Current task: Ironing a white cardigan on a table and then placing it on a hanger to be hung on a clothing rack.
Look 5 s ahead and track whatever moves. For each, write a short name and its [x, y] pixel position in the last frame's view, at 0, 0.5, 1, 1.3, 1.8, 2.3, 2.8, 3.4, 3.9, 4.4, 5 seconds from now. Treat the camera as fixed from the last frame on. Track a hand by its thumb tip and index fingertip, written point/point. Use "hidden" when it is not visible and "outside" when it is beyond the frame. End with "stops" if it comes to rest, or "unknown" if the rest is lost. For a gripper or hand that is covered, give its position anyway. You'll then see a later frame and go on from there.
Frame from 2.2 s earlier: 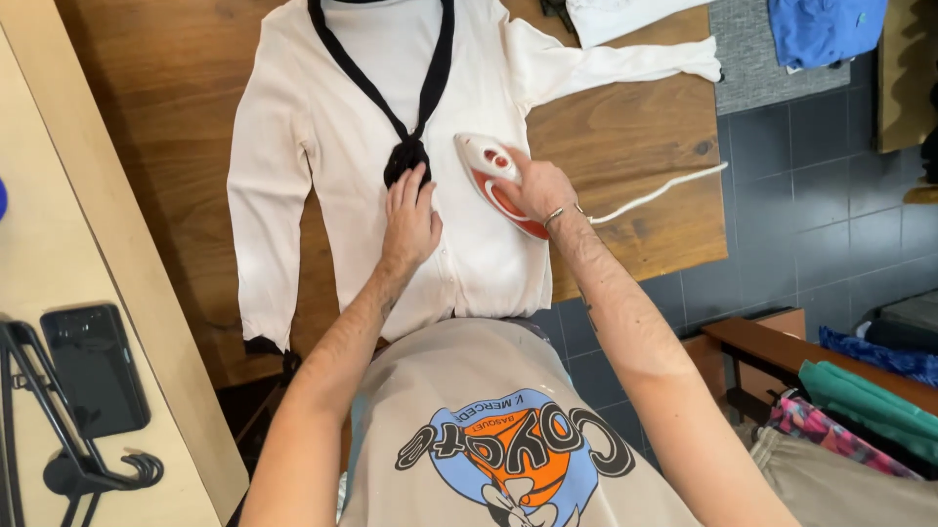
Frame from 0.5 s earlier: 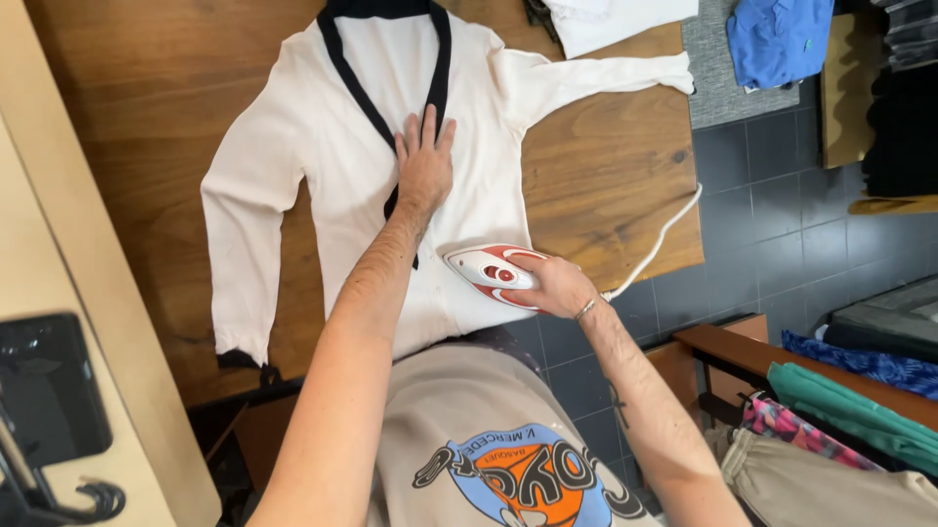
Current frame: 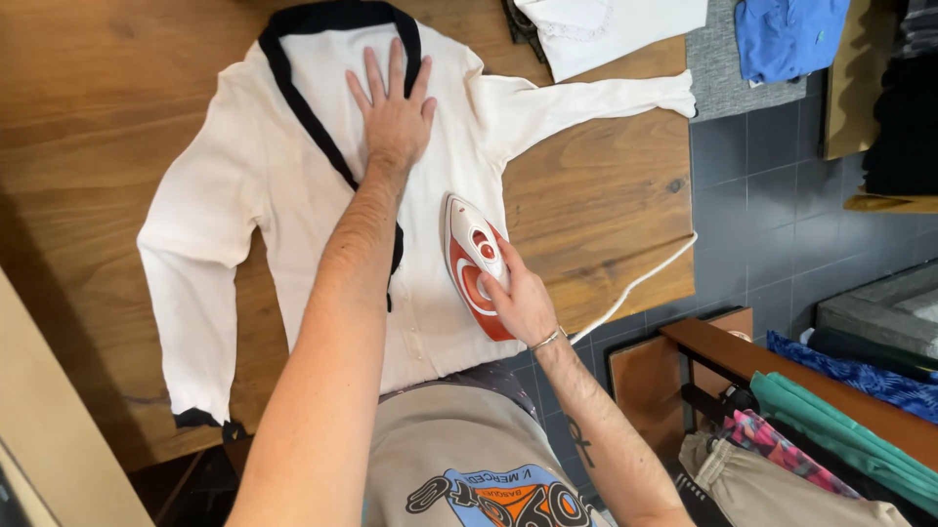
red and white steam iron: [478, 263] [468, 227] [469, 289] [468, 292] [476, 342] [474, 276] [476, 214] [458, 203] [441, 139] [438, 101] [438, 91]
left hand: [434, 102]/[428, 57] [424, 66]/[411, 36] [429, 60]/[410, 25] [416, 170]/[412, 136] [408, 231]/[403, 196] [401, 229]/[397, 196] stops
right hand: [486, 277]/[498, 239] [473, 242]/[486, 203] [463, 311]/[471, 270] [460, 322]/[469, 279] [468, 369]/[473, 323] [490, 268]/[494, 246] [497, 199]/[499, 185] [473, 188]/[476, 172] [451, 115]/[464, 108] [444, 72]/[458, 67] [445, 54]/[462, 46]

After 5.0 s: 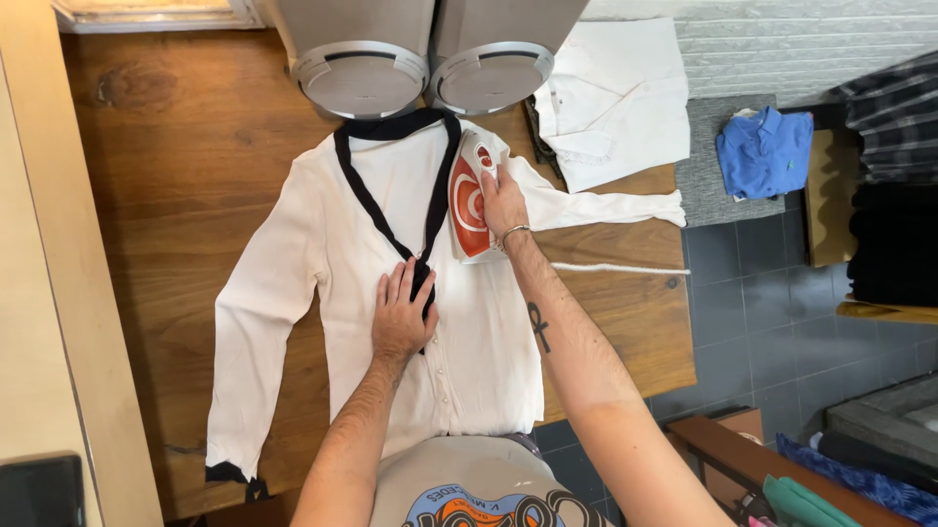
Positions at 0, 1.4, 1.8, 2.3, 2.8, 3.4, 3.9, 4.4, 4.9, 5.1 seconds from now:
red and white steam iron: [473, 196] [505, 292] [503, 290] [506, 296] [501, 304] [478, 249] [472, 205] [476, 241] [487, 335] [489, 371]
right hand: [482, 171]/[495, 165] [521, 283]/[527, 269] [519, 281]/[526, 267] [525, 288]/[532, 277] [519, 296]/[525, 279] [488, 231]/[497, 219] [484, 183]/[495, 177] [485, 222]/[497, 211] [492, 328]/[496, 300] [493, 370]/[495, 337]

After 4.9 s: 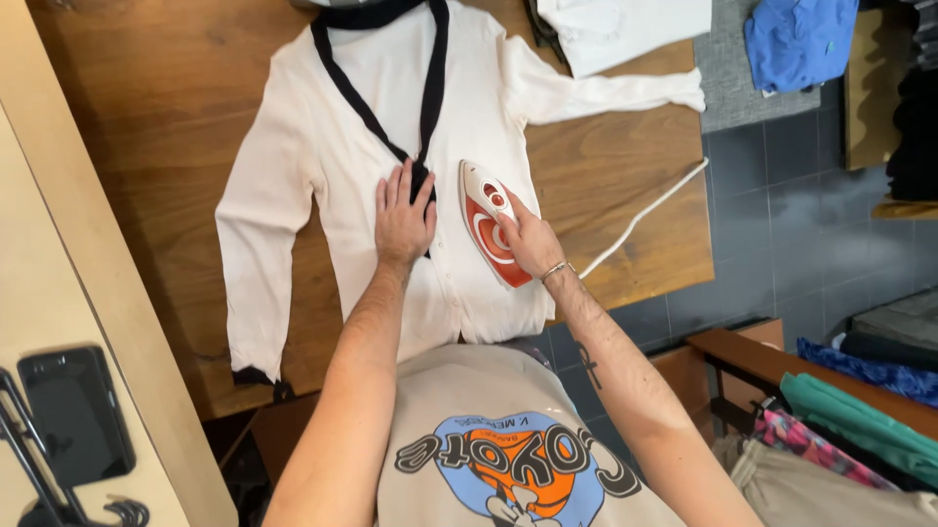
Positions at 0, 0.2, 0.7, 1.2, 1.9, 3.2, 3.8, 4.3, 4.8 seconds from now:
red and white steam iron: [492, 222] [496, 261] [512, 326] [526, 274] [534, 285] [402, 212] [319, 145] [310, 127] [312, 132]
white cardigan with black tie collar: [419, 176] [419, 176] [419, 176] [422, 194] [418, 189] [430, 184] stops
left hand: [434, 200]/[434, 172] [434, 200]/[434, 171] [435, 203]/[435, 171] [473, 322]/[467, 313] [476, 330]/[470, 324] [343, 216]/[329, 193] [287, 200]/[263, 168] stops
right hand: [496, 213]/[500, 187] [501, 258]/[502, 227] [516, 333]/[511, 304] [537, 268]/[541, 248] [540, 276]/[543, 248] [399, 206]/[408, 171] [306, 136]/[330, 111] [299, 110]/[319, 88] [301, 119]/[321, 96]

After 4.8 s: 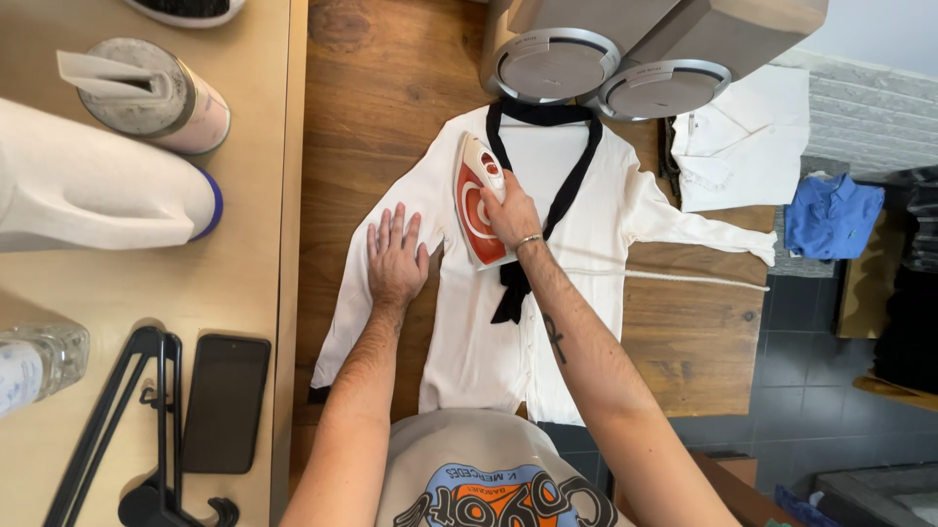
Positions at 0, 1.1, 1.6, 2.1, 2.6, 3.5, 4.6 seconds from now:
red and white steam iron: [481, 201] [492, 247] [485, 278] [479, 313] [492, 340] [476, 409] [501, 395]
left hand: [425, 245]/[420, 214] [422, 244]/[418, 212] [414, 235]/[412, 206] [417, 235]/[414, 204] [448, 247]/[414, 200] [451, 236]/[414, 194] [424, 413]/[420, 414]
right hand: [481, 190]/[496, 174] [491, 241]/[513, 226] [485, 280]/[507, 254] [472, 318]/[491, 284] [494, 348]/[515, 322] [471, 437]/[459, 395] [495, 417]/[488, 376]

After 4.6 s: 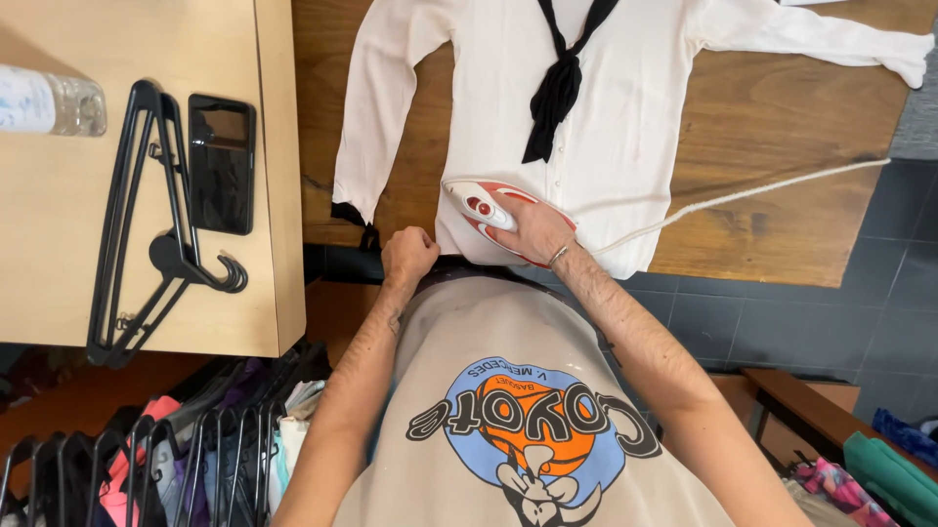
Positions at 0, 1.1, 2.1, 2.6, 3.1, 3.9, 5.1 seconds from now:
red and white steam iron: [498, 214] [497, 230] [505, 161] [481, 205] [490, 209] [492, 112] outside
white cardigan with black tie collar: [564, 95] [560, 88] [567, 89] [559, 81] [559, 86] [556, 70] [542, 59]
left hand: [431, 245]/[429, 249] [334, 209]/[304, 187] [448, 245]/[440, 233] [438, 241]/[431, 235] [442, 237]/[428, 233] [444, 173]/[431, 198] [438, 184]/[428, 200]
right hand: [489, 234]/[486, 195] [491, 253]/[479, 216] [504, 164]/[521, 130] [472, 216]/[476, 172] [497, 206]/[505, 180] [503, 100]/[514, 84] outside

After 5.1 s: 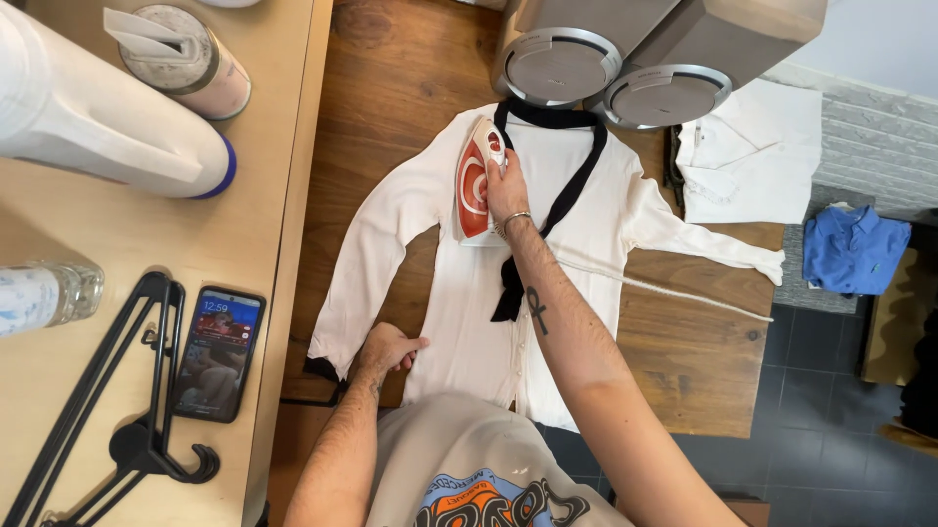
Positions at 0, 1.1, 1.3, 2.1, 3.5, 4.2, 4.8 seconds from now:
red and white steam iron: [478, 180] [466, 231] [458, 249] [464, 344] [543, 434] [600, 351] [599, 351]
white cardigan with black tie collar: [531, 263] [528, 266] [528, 266] [543, 299] [543, 299] [560, 298] [565, 293]
left hand: [425, 344]/[414, 358] [422, 342]/[412, 355] [421, 343]/[412, 355] [385, 360]/[398, 375] [444, 360]/[450, 370] [535, 410]/[514, 395] [527, 412]/[514, 401]
right hand: [491, 162]/[501, 153] [473, 219]/[485, 205] [465, 240]/[479, 224] [463, 343]/[473, 313] [545, 442]/[552, 405] [606, 343]/[612, 321] [603, 341]/[607, 309]

